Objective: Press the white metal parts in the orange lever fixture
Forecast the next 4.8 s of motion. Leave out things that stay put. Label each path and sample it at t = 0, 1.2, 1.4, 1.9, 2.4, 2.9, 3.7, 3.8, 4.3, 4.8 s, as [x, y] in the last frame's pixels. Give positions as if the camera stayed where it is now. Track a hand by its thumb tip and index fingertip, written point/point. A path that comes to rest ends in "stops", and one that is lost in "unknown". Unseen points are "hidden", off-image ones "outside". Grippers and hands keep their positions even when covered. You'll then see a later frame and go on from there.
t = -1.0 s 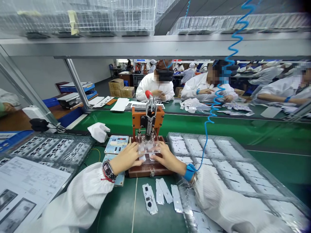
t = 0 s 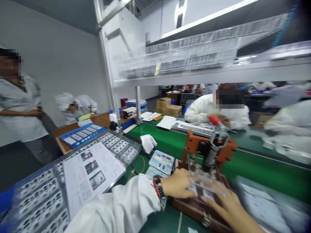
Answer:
red-handled lever of the orange fixture: [214, 120] [214, 120] [214, 120] [214, 120] [214, 120] [214, 120] [221, 165] [219, 168] [218, 171] [219, 171]
white metal part: [193, 188] [195, 186] [195, 187] [198, 189] [199, 188] [197, 187] [194, 187] stops
white metal part: [208, 194] [211, 195] [211, 195] [214, 196] [216, 197] [213, 196] [213, 196] [213, 196] [213, 196] hidden
left hand: [199, 197]/[204, 183] [194, 194]/[196, 176] [194, 193]/[198, 183] [207, 200]/[213, 187] [209, 201]/[215, 191] [217, 218]/[221, 197] [165, 200]/[171, 170] [165, 204]/[172, 172] [164, 206]/[173, 177] [156, 199]/[165, 168]
right hand: [206, 197]/[201, 182] [204, 191]/[201, 176] [205, 191]/[200, 182] [218, 194]/[206, 183] [222, 196]/[211, 187] [262, 150]/[250, 145] [229, 177]/[209, 177] [224, 178]/[207, 180] [219, 175]/[206, 179] [219, 175]/[207, 179]

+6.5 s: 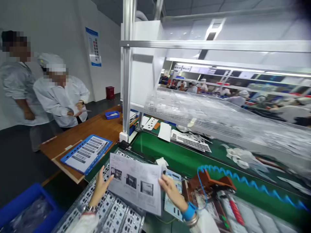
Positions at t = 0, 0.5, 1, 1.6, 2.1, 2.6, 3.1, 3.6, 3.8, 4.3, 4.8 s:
laminated instruction sheet: [135, 183] [176, 167] [302, 165] [225, 64] [280, 1] outside outside outside outside outside outside
left hand: [111, 175]/[106, 167] [138, 157]/[133, 150] [226, 153]/[197, 136] [202, 30]/[200, 17] outside outside outside outside outside outside outside
right hand: [158, 181]/[155, 182] [233, 164]/[217, 155] outside outside outside outside outside outside outside outside outside

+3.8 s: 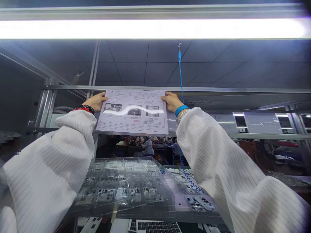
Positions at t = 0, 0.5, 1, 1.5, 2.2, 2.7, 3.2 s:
left hand: [108, 99]/[112, 93] [111, 100]/[114, 93] [111, 99]/[114, 93] [111, 98]/[115, 93] [111, 116]/[113, 114] [112, 128]/[111, 125] [111, 127]/[110, 124]
right hand: [161, 98]/[161, 93] [163, 97]/[163, 92] [163, 97]/[162, 93] [163, 95]/[163, 91] [160, 115]/[161, 112] [160, 118]/[161, 114] [165, 133]/[166, 131]

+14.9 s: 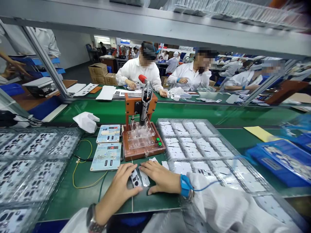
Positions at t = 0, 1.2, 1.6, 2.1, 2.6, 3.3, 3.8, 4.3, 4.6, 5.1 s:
red-handled lever of the orange fixture: [142, 78] [142, 78] [142, 78] [142, 78] [142, 78] [142, 78] [142, 78] [142, 79] [148, 72] [148, 123]
white metal part with black cutouts: [136, 179] [136, 139] [137, 139] [136, 138] [136, 139] [134, 141] stops
white metal part: [145, 178] [146, 138] stops
left hand: [139, 187]/[140, 166] [137, 143]/[140, 135] [138, 144]/[140, 136] [139, 144]/[141, 131] [138, 144]/[140, 132] [136, 145]/[138, 137] [135, 144]/[138, 138] [134, 143]/[138, 134] [117, 141]/[118, 130] [115, 162]/[117, 140]
right hand: [147, 194]/[138, 170] [146, 144]/[142, 136] [146, 144]/[142, 136] [147, 138]/[146, 133] [154, 134]/[153, 129] [153, 135]/[154, 130] [168, 100]/[169, 93] [141, 70]/[138, 77] [146, 59]/[143, 53] [147, 126]/[137, 130]

